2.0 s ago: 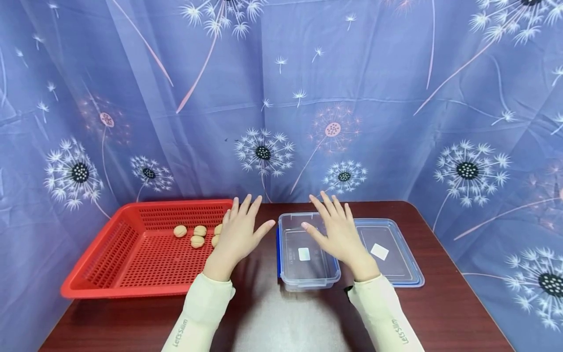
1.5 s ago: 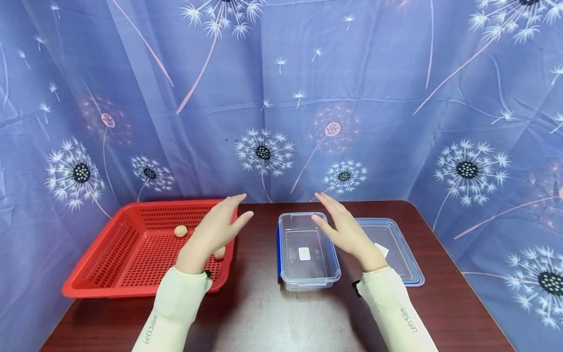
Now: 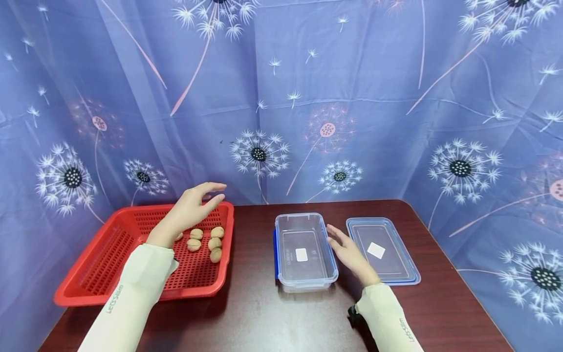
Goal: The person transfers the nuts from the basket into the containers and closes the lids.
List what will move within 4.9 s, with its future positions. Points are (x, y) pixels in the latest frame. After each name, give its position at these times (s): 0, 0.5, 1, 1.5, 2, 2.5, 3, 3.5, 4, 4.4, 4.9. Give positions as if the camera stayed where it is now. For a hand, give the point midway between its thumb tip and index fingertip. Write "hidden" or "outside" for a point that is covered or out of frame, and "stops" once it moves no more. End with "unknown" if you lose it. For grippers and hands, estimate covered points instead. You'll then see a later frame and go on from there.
tan walnut: (178, 236) (178, 236) (178, 236) (178, 236) (176, 234) (176, 233) (178, 224) (180, 209) (189, 198) (200, 187) (240, 175)
left hand: (228, 192) (203, 190) (176, 205) (171, 233) (176, 237) (178, 237) (179, 226) (181, 211) (190, 200) (202, 190) (242, 177)

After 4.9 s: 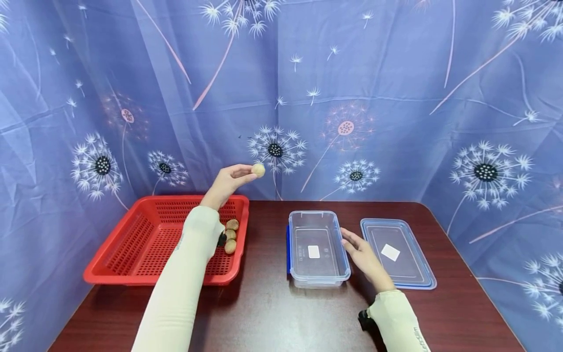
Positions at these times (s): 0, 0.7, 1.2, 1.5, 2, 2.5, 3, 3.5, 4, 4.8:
tan walnut: (258, 170) (305, 177) (315, 204) (315, 215) (320, 231) (328, 237) (330, 244) (325, 246) stops
left hand: (259, 172) (304, 181) (315, 206) (316, 217) (320, 233) (328, 239) (330, 246) (331, 244) (330, 237) (324, 202)

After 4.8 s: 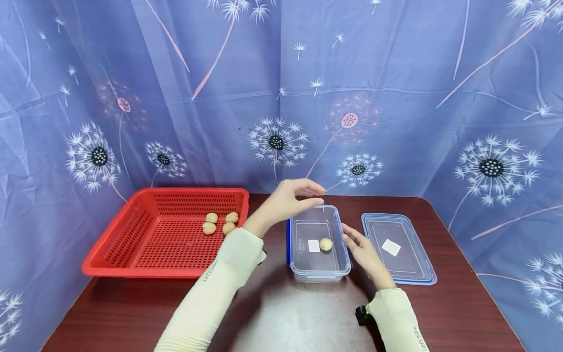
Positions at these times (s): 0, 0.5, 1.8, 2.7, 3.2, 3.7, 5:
tan walnut: (208, 228) (208, 228) (208, 228) (210, 229) (211, 229) (213, 223) (254, 192)
left hand: (326, 197) (276, 175) (207, 219) (210, 228) (210, 228) (213, 222) (254, 191)

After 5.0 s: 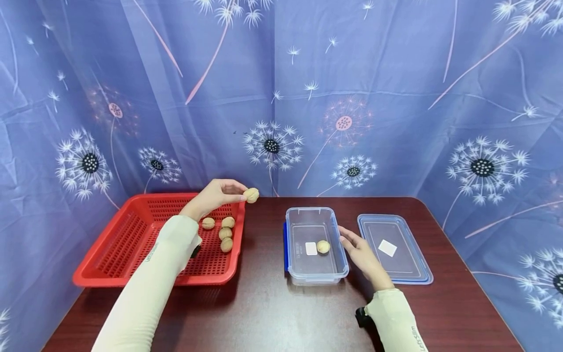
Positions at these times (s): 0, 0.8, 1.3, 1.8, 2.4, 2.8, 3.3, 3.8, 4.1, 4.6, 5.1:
tan walnut: (251, 196) (300, 201) (315, 213) (321, 226) stops
left hand: (250, 195) (300, 201) (315, 213) (321, 227) (322, 223) (324, 211) (305, 182) (266, 166) (245, 171) (216, 194) (209, 215)

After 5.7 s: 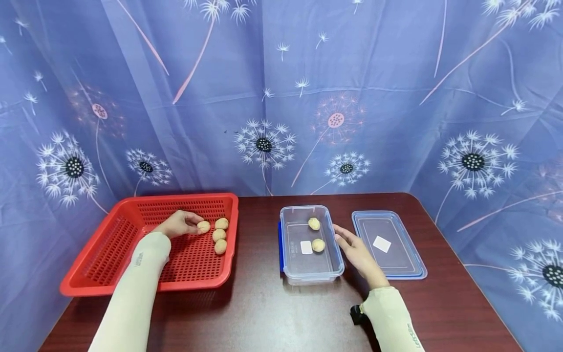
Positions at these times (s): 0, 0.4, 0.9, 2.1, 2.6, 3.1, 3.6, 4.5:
tan walnut: (203, 227) (204, 225) (204, 219) (225, 194) (244, 186) (260, 181) (284, 188) (312, 215)
left hand: (205, 227) (205, 227) (206, 221) (229, 194) (246, 187) (263, 181) (286, 190) (314, 216)

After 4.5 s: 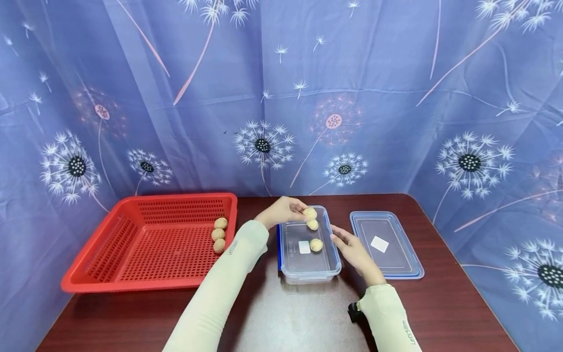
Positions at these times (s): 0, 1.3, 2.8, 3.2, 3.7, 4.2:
tan walnut: (310, 214) (316, 236) stops
left hand: (311, 215) (319, 220) (252, 170) (228, 185) (218, 205) (217, 219)

